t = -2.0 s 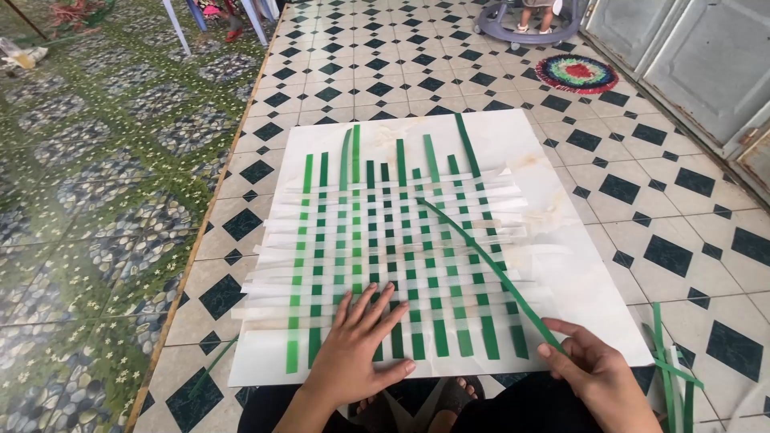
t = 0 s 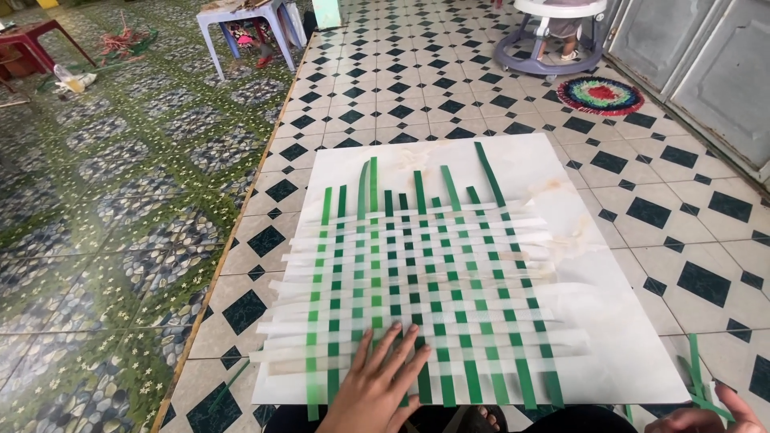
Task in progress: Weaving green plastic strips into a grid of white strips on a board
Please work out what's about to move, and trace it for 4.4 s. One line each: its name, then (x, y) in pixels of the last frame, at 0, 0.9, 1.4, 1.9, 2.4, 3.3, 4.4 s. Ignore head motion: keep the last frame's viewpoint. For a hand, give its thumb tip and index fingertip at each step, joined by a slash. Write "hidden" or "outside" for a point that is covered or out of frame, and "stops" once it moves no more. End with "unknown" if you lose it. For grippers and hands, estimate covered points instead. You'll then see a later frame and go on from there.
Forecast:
green plastic strip: hidden outside (747, 427) (751, 395) (744, 307) (715, 230) (611, 288)
left hand: (422, 398)/(431, 346) (428, 396)/(423, 324) (438, 333)/(415, 285) (430, 310)/(414, 287) (433, 306)/(412, 284) (444, 321)/(411, 282) (443, 321)/(411, 283)

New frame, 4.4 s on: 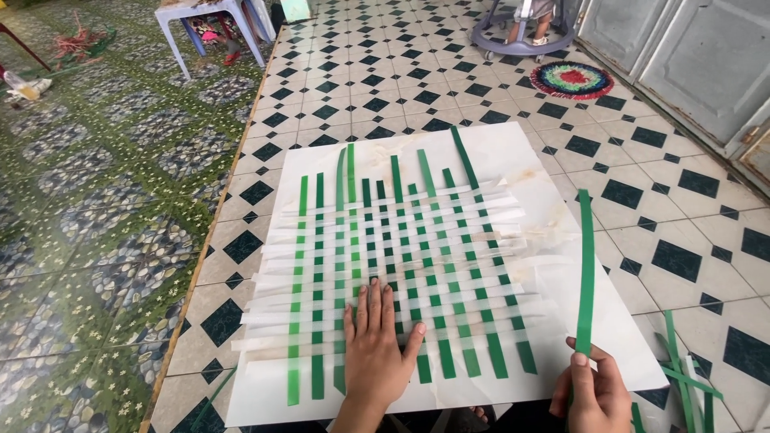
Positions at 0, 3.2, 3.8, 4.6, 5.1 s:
translucent white plastic strip: hidden outside (529, 184) (527, 185) (656, 197)
curved white plastic strip: hidden outside (544, 211) (556, 239) (556, 239)
right hand: (579, 354)/(567, 343) outside (534, 200)/(541, 211) (520, 188)/(529, 200) (640, 150)/(616, 198)

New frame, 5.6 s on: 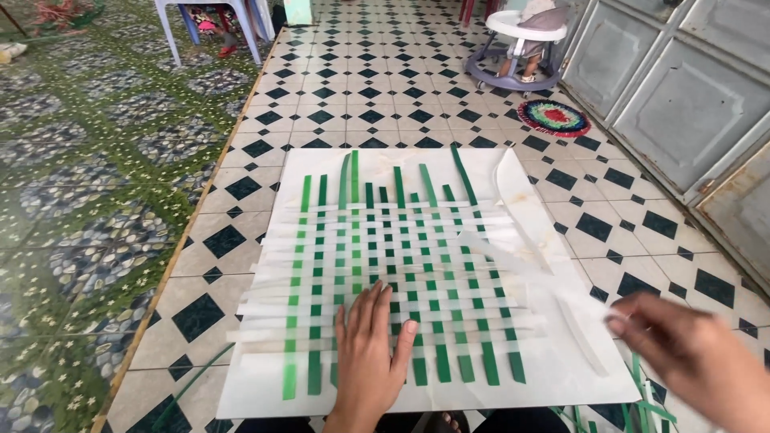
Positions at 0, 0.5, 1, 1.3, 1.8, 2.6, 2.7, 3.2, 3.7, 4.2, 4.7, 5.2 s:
translucent white plastic strip: (577, 298) (549, 406) (503, 388) outside (546, 422) (547, 394) (543, 393) (520, 379) (609, 417) (614, 410) (615, 417) (623, 397)
left hand: (410, 324)/(391, 291) (387, 371)/(373, 396) (359, 366)/(343, 397) (440, 404)/outside (487, 385)/(467, 390) (485, 402)/(476, 373) (481, 399)/(474, 374) (479, 380)/(476, 373) (481, 379)/(473, 368) (488, 364)/(479, 337) (473, 382)/(464, 320) (470, 401)/(465, 332)
right hand: (612, 331)/(609, 327) (474, 406)/(501, 413) (476, 379)/(492, 385) outside (555, 432)/outside (552, 398)/(544, 402) (549, 395)/(539, 399) (531, 383)/(519, 389) (516, 384)/(517, 388) (519, 380)/(520, 386) (517, 382)/(524, 387) (526, 379)/(529, 380)

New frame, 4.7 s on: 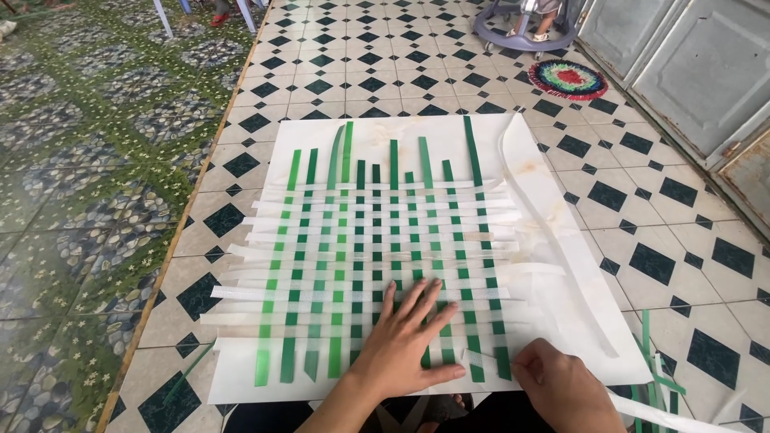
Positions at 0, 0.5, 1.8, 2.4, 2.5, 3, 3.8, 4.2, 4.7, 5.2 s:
translucent white plastic strip: (620, 404) (629, 385) (609, 359) (603, 362) (601, 364) (605, 365) (607, 427) (608, 418) (609, 406) (609, 405)
left hand: (466, 372)/(459, 304) (463, 390)/(460, 317) (454, 384)/(458, 333) (434, 361)/(438, 352) (428, 364)/(437, 351) (427, 366)/(428, 356) (434, 409)/(433, 376) (441, 407)/(435, 379) (446, 399)/(436, 383) (450, 420)/(435, 379)
right hand: (516, 367)/(523, 371) (525, 364)/(529, 366) (533, 374)/(518, 352) (525, 374)/(519, 354) (524, 374)/(519, 356) (521, 376)/(512, 358) (526, 406)/(520, 384) (525, 407)/(518, 383) (523, 405)/(522, 390) (518, 404)/(515, 388)

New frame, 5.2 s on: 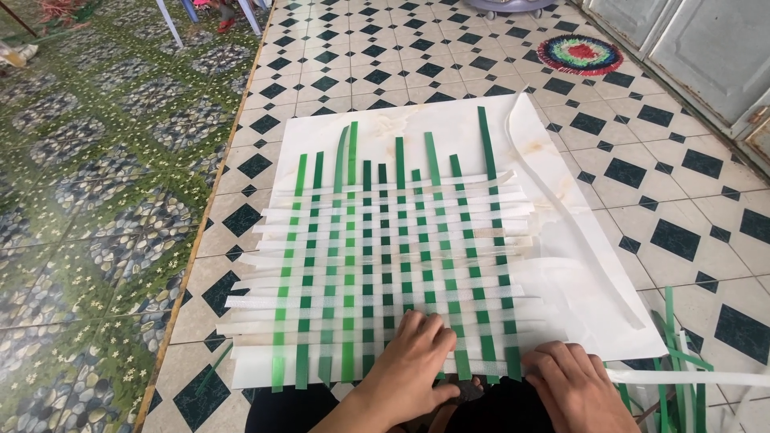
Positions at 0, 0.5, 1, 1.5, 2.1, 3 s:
translucent white plastic strip: (620, 376) (623, 373) (618, 374) (617, 375) (605, 364) (573, 353)
left hand: (460, 395)/(443, 357) (452, 375)/(445, 362) (447, 374)/(443, 362) (451, 375)/(443, 361) (447, 372)/(444, 354) (415, 391)/(411, 355)
right hand: (529, 379)/(525, 364) (558, 390)/(559, 357) (599, 395)/(611, 366) (646, 374)/(658, 366) (584, 380)/(578, 354) (575, 368)/(566, 344)

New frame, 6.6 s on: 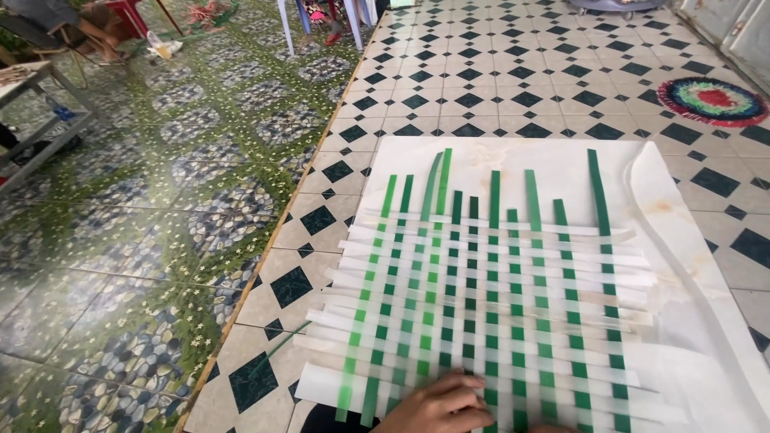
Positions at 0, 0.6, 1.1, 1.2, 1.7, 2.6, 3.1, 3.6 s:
left hand: (486, 427)/(494, 426) outside/(491, 427) outside/(492, 427) outside/(492, 427) outside/(476, 429) outside/(480, 431) outside outside/(488, 423)

